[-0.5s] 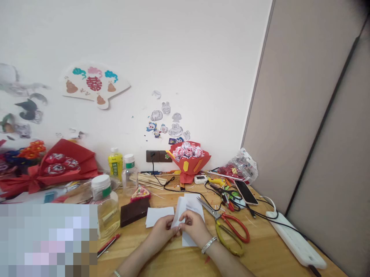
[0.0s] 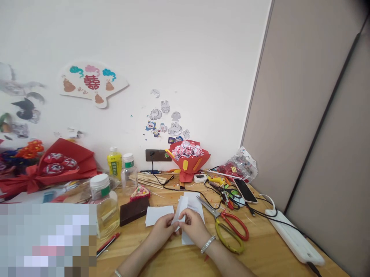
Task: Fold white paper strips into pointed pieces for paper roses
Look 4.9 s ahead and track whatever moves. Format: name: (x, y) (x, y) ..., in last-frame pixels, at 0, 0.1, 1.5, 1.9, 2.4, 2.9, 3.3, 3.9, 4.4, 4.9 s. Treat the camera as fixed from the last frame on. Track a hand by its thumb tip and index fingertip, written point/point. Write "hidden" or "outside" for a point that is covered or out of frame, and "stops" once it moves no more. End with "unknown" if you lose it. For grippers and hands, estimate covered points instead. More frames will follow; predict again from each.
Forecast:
folded white paper piece: (180, 212) (179, 213) (180, 211) (179, 210) (178, 211) (177, 210) (177, 209) (174, 212) (171, 211) (173, 209)
left hand: (181, 222)/(182, 224) (181, 222)/(181, 224) (179, 231)/(180, 231) (180, 226)/(178, 229) (181, 221)/(177, 223) (180, 220)/(177, 220) (178, 220)/(177, 216) (179, 221)/(179, 212) (178, 218)/(176, 213) (177, 215)/(172, 203)
right hand: (181, 225)/(180, 220) (182, 224)/(179, 220) (184, 221)/(179, 215) (183, 221)/(179, 214) (183, 223)/(179, 215) (181, 224)/(177, 213) (181, 225)/(177, 212) (176, 228)/(177, 208) (175, 227)/(180, 203) (182, 220)/(180, 210)

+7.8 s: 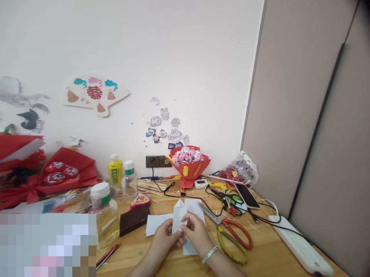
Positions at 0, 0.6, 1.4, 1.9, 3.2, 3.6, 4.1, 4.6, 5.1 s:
left hand: (186, 231)/(182, 226) (185, 232)/(182, 228) (179, 235)/(183, 231) (181, 228)/(178, 224) (180, 227)/(178, 224) (180, 227)/(177, 223) (179, 223)/(174, 212) (174, 219)/(171, 219) (173, 221)/(173, 216)
right hand: (184, 228)/(182, 222) (185, 231)/(184, 220) (188, 225)/(185, 215) (184, 229)/(182, 217) (179, 234)/(178, 219) (182, 227)/(182, 212) (180, 227)/(180, 221) (186, 218)/(185, 219) (187, 220)/(184, 214)

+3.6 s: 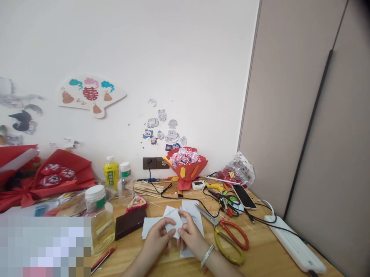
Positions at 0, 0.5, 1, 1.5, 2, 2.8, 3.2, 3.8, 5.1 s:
folded white paper piece: (174, 221) (174, 219) (176, 224) (176, 224) (175, 228) (177, 232) (176, 233) (177, 234) (176, 238)
left hand: (177, 228)/(174, 225) (176, 225)/(171, 214) (170, 221)/(167, 221) (169, 222)/(170, 218) (171, 223)/(173, 224) (176, 224)/(176, 227) (176, 226)/(175, 229) (177, 226)/(174, 233) (177, 229)/(173, 237)
right hand: (178, 229)/(179, 214) (177, 229)/(177, 223) (182, 220)/(182, 221) (184, 221)/(180, 216) (183, 222)/(180, 220) (182, 221)/(179, 225) (179, 226)/(180, 227) (179, 226)/(181, 229) (180, 231)/(178, 233)

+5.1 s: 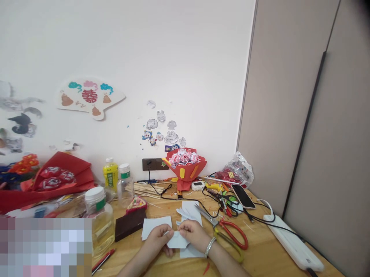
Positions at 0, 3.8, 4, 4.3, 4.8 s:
smartphone: (243, 195) (163, 174) stops
right hand: (180, 232)/(178, 234) (160, 183)/(167, 173) (166, 200)/(164, 198) (178, 228)/(175, 231) (181, 222)/(181, 230)

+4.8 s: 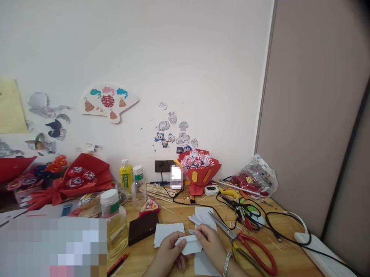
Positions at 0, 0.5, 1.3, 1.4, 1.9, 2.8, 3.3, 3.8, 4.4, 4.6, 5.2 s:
folded white paper piece: (190, 245) (189, 247) (190, 257) (189, 255) (185, 231) (187, 238) (187, 238) (186, 235) (186, 238) (187, 237) (188, 243)
left hand: (188, 238)/(189, 242) (187, 241)/(184, 248) (188, 241)/(185, 252) (187, 238)/(185, 249) (177, 227)/(175, 237) (181, 232)/(183, 241) (181, 234)/(185, 231) (180, 232)/(185, 225) (181, 232)/(185, 230) (182, 233)/(185, 231) (184, 233)/(184, 241)
right hand: (195, 231)/(195, 239) (194, 231)/(191, 235) (185, 247)/(185, 241) (185, 250)/(184, 239) (193, 232)/(193, 234) (192, 235)/(189, 240) (192, 236)/(187, 236) (193, 234)/(186, 227) (194, 234)/(187, 233) (194, 235)/(187, 232) (191, 238)/(185, 236)

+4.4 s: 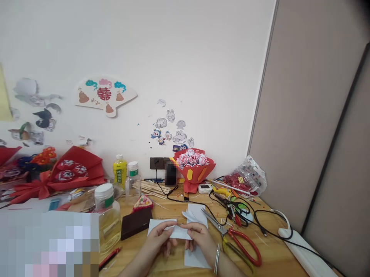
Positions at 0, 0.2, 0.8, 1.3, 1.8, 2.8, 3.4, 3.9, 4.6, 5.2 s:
folded white paper piece: (180, 232) (181, 232) (181, 238) (178, 239) (180, 240) (179, 237) stops
left hand: (175, 227)/(178, 225) (175, 228)/(178, 226) (178, 228)/(177, 236) (181, 233)/(178, 234) (181, 233)/(178, 238) (176, 228)/(173, 237) (177, 228)/(177, 233) (176, 228)/(178, 229) (176, 227)/(176, 238) (179, 232)/(178, 231)
right hand: (187, 229)/(181, 228) (187, 229)/(181, 227) (184, 233)/(178, 231) (181, 236)/(178, 234) (181, 237)/(181, 239) (185, 231)/(182, 237) (185, 230)/(184, 236) (184, 231)/(183, 235) (185, 229)/(183, 234) (183, 233)/(182, 235)

